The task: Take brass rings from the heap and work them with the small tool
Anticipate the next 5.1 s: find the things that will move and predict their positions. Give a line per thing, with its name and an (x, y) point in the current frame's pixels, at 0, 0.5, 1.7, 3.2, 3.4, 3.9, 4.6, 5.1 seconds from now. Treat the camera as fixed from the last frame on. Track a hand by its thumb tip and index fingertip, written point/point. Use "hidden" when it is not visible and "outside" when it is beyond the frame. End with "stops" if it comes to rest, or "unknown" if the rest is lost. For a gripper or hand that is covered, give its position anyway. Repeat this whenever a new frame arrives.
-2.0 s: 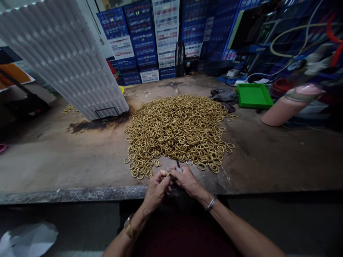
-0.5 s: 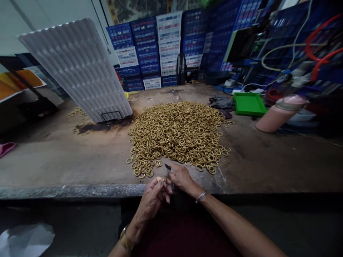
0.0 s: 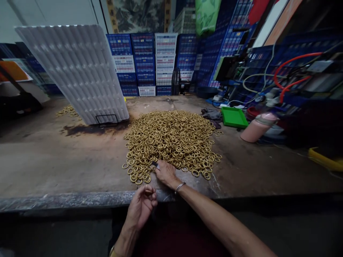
small grey-handled knife: (156, 166) (164, 172) (164, 181) (169, 172) (168, 174) (171, 174) (166, 182) (165, 178)
brass ring: hidden (160, 174) (158, 180) (164, 182) stops
left hand: (147, 185)/(149, 189) (152, 176)/(153, 178) (157, 177)/(158, 183) (159, 182)/(160, 178) (161, 184)/(164, 180) (162, 184)/(163, 183) (160, 179)/(160, 184) (161, 182)/(160, 189)
right hand: (156, 168)/(156, 165) (162, 173)/(160, 172) (164, 183)/(163, 187) (163, 181)/(165, 180) (163, 183)/(164, 183) (163, 176)/(164, 180) (166, 184)/(165, 187) (168, 182)/(165, 182)

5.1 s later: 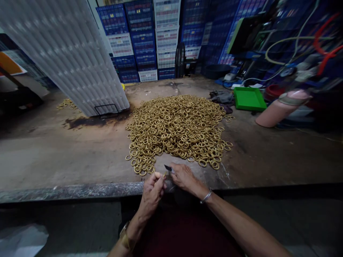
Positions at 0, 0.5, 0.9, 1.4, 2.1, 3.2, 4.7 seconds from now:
small grey-handled knife: (169, 169) (173, 153) (173, 161) (172, 165) (173, 164) (171, 169) (166, 158)
brass ring: hidden hidden (165, 164) (163, 171) (163, 170) (154, 171) hidden
left hand: (165, 175)/(164, 182) (159, 174)/(161, 174) (157, 170)/(157, 175) (162, 169)/(163, 173) (160, 170)/(161, 174) (154, 172)/(154, 177) (152, 173)/(154, 178)
right hand: (173, 173)/(170, 172) (176, 157)/(174, 153) (168, 163)/(166, 165) (164, 168)/(166, 171) (165, 166)/(166, 169) (167, 169)/(167, 173) (167, 161)/(167, 159)

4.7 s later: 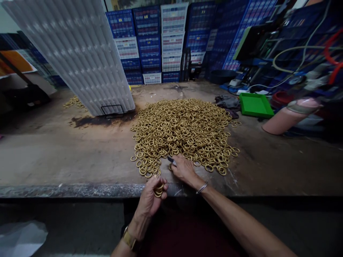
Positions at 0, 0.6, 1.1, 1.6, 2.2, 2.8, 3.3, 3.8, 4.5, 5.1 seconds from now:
small grey-handled knife: (172, 161) (174, 169) (178, 164) (179, 167) (173, 178) (183, 164) (179, 163) (176, 174) stops
brass ring: (171, 167) (169, 170) (170, 171) (170, 174) (169, 172) (167, 177) hidden hidden hidden hidden
brass ring: hidden hidden hidden hidden (177, 165) (177, 165) (175, 167) (169, 176) (171, 175) (172, 180)
left hand: (160, 176)/(161, 181) (169, 171)/(169, 174) (170, 172)/(171, 173) (170, 174)/(169, 182) (167, 173)/(168, 179) (165, 174)/(166, 180) (163, 174)/(164, 177) (167, 173)/(168, 177) (169, 175)/(169, 181) (171, 179)/(171, 186)
right hand: (173, 164)/(172, 162) (171, 171)/(170, 172) (171, 167)/(173, 174) (170, 170)/(171, 174) (175, 180)/(171, 182) (182, 164)/(180, 163) (177, 165)/(178, 164) (171, 174)/(171, 175) (173, 172)/(175, 177) (179, 178)/(175, 176)

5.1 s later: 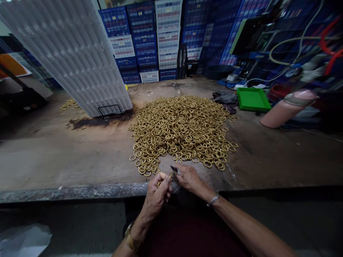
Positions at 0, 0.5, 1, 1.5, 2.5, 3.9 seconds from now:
small grey-handled knife: (175, 170) (180, 161) (181, 164) (176, 166) (173, 177) (178, 166)
brass ring: hidden hidden (175, 167) (168, 172) (167, 172) hidden
left hand: (169, 177)/(170, 184) (164, 173)/(165, 174) (163, 173)/(163, 176) (165, 172)/(166, 177) (168, 173)/(168, 179) (162, 174)/(161, 176)
right hand: (178, 175)/(174, 174) (179, 164)/(180, 159) (177, 165)/(177, 165) (169, 169)/(171, 170) (174, 179)/(171, 181) (174, 167)/(173, 166)

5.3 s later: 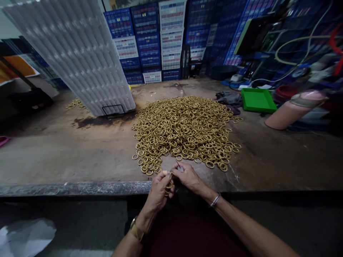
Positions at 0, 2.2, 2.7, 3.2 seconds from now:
small grey-handled knife: (180, 168) (213, 162) (180, 153) (237, 144)
right hand: (173, 170)/(174, 173) (210, 162)/(214, 159) (181, 156)/(182, 150) (235, 146)/(233, 141)

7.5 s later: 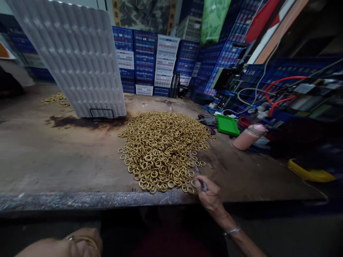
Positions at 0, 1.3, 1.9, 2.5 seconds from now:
small grey-handled knife: (203, 185) hidden hidden (195, 196)

